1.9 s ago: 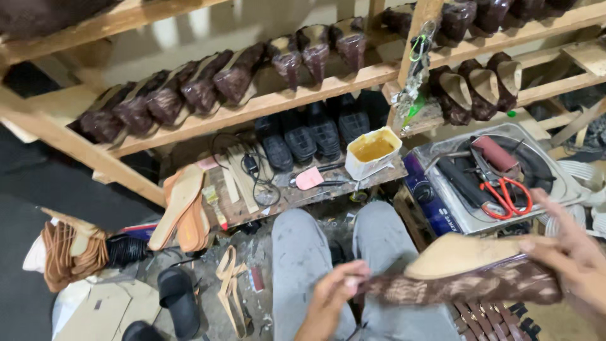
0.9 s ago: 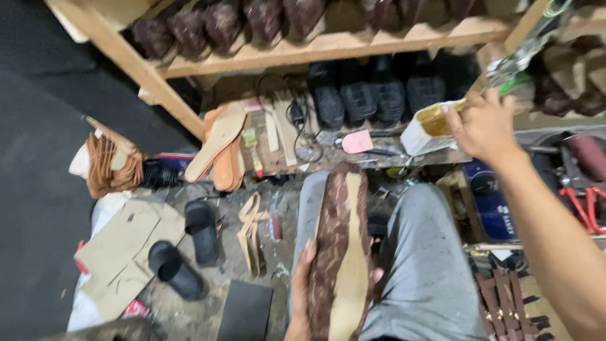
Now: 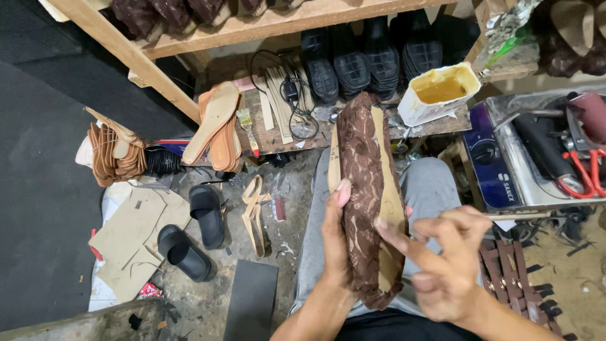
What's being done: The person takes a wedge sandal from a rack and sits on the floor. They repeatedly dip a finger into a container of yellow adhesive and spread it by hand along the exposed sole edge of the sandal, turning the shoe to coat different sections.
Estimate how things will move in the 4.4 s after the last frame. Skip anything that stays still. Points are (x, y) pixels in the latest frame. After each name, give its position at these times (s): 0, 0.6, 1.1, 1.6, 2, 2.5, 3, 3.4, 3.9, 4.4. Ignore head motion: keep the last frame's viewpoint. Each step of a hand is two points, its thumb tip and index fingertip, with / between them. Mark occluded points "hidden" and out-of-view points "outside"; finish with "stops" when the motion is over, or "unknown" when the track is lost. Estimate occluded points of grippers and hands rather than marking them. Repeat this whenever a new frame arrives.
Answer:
brown patterned wedge sandal with tan sole: (369, 201) (372, 205) (375, 208) (390, 227) (395, 159) (398, 159) (397, 159) (426, 156) (379, 171) (379, 174)
left hand: (340, 187)/(385, 185) (343, 188)/(382, 184) (347, 184)/(395, 188) (353, 202)/(407, 202) (365, 134)/(411, 135) (372, 134)/(409, 130) (372, 135)/(407, 131) (396, 186)/(400, 134) (402, 210)/(347, 160) (408, 204)/(357, 171)
right hand: (409, 262)/(388, 215) (409, 253)/(382, 213) (399, 262)/(379, 220) (423, 289)/(393, 232) (438, 205)/(399, 159) (440, 210)/(408, 168) (460, 165)/(446, 150) (527, 97)/(479, 89) (461, 82)/(460, 70) (453, 77)/(464, 96)

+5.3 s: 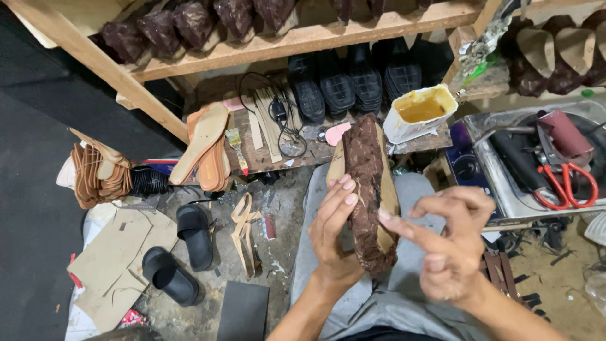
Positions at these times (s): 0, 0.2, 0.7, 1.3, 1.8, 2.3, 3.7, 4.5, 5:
left hand: (388, 225)/(354, 197) (389, 226)/(355, 195) (391, 226)/(354, 189) (384, 222)/(336, 187) (385, 214)/(341, 182) (394, 223)/(355, 186) (398, 225)/(361, 183) (402, 232)/(365, 185) (400, 237)/(364, 184)
right hand: (422, 243)/(386, 201) (421, 244)/(384, 201) (421, 237)/(384, 199) (447, 110)/(425, 118) (416, 118)/(427, 118) (418, 232)/(380, 186) (426, 235)/(388, 205) (426, 229)/(390, 204) (421, 236)/(384, 209)

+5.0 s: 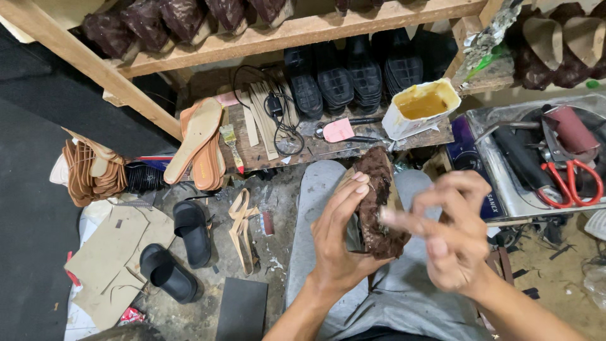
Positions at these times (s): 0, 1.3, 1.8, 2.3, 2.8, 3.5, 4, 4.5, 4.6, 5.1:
brown patterned wedge sandal with tan sole: (379, 204) (372, 199) (365, 197) (370, 192) (380, 191) (381, 199) (389, 211) (394, 219) (393, 221) (398, 221)
left hand: (402, 242)/(365, 188) (398, 233)/(356, 184) (391, 229)/(344, 186) (397, 222)/(351, 188) (405, 227)/(365, 190) (403, 238)/(364, 190) (410, 248)/(370, 191) (417, 253)/(377, 189) (417, 256)/(380, 189) (420, 256)/(387, 176)
right hand: (425, 246)/(386, 215) (407, 208)/(381, 186) (460, 89)/(444, 85) (424, 102)/(434, 119) (441, 231)/(389, 193) (438, 240)/(394, 206) (444, 237)/(401, 203) (440, 232)/(403, 199) (437, 230)/(405, 195) (443, 217)/(412, 180)

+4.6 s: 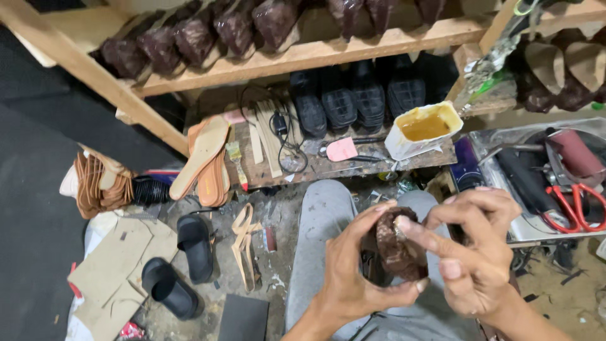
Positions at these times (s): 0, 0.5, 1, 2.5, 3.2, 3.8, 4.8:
brown patterned wedge sandal with tan sole: (398, 246) (403, 246) (402, 259) (383, 259) (362, 257) (376, 266) (370, 265)
left hand: (422, 282)/(384, 213) (425, 282)/(391, 200) (410, 279)/(387, 198) (352, 240)/(364, 207) (327, 237)/(338, 198) (347, 241)/(356, 194) (345, 242)/(354, 197)
right hand: (442, 259)/(409, 220) (447, 245)/(416, 206) (444, 242)/(413, 200) (424, 238)/(401, 210) (426, 125)/(438, 127) (402, 242)/(378, 199) (400, 230)/(377, 200)

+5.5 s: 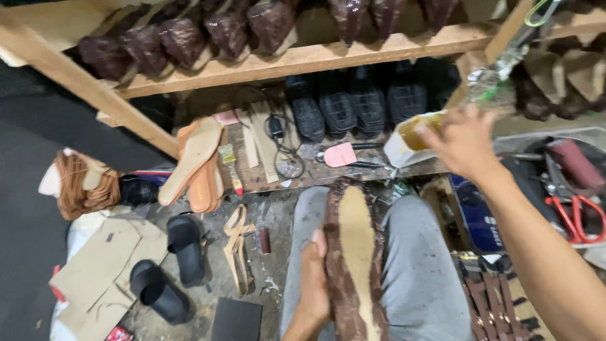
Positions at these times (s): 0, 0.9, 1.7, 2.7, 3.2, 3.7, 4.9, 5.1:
brown patterned wedge sandal with tan sole: (354, 260) (380, 279) (378, 288) (355, 263) (370, 271) (369, 272) (338, 259) (344, 257)
left hand: (311, 238)/(339, 222) (348, 275)/(361, 218) (337, 271)/(359, 224) (323, 256)/(335, 226) (343, 273)/(346, 232) (339, 276)/(346, 233) (298, 252)/(346, 244) (307, 253)/(330, 231)
right hand: (418, 136)/(441, 139) (420, 271)/(388, 219) (420, 314)/(379, 255) (427, 140)/(436, 149) (429, 282)/(388, 226) (418, 301)/(381, 250) (410, 134)/(422, 129) (415, 134)/(431, 138)

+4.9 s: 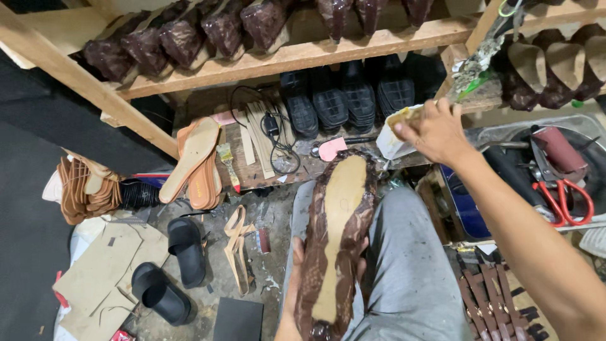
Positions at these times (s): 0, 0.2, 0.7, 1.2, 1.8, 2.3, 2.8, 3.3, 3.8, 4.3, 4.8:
brown patterned wedge sandal with tan sole: (336, 246) (342, 244) (360, 243) (363, 249) (362, 247) (364, 246) (362, 249) (362, 234) (344, 221) (350, 219) (365, 233)
left hand: (298, 241)/(344, 233) (306, 241)/(329, 221) (332, 246)/(340, 202) (340, 252)/(342, 205) (337, 249)/(339, 202) (340, 251)/(339, 200) (337, 254)/(340, 206) (294, 275)/(332, 202) (347, 259)/(316, 215) (351, 248)/(332, 216) (368, 266)/(352, 233)
right hand: (403, 128)/(414, 124) (407, 127)/(424, 131) (398, 269)/(367, 221) (398, 260)/(371, 207) (404, 311)/(370, 256) (405, 322)/(372, 278) (396, 270)/(368, 242) (415, 169)/(426, 129) (419, 120)/(418, 120) (430, 164)/(404, 170) (421, 263)/(380, 216)

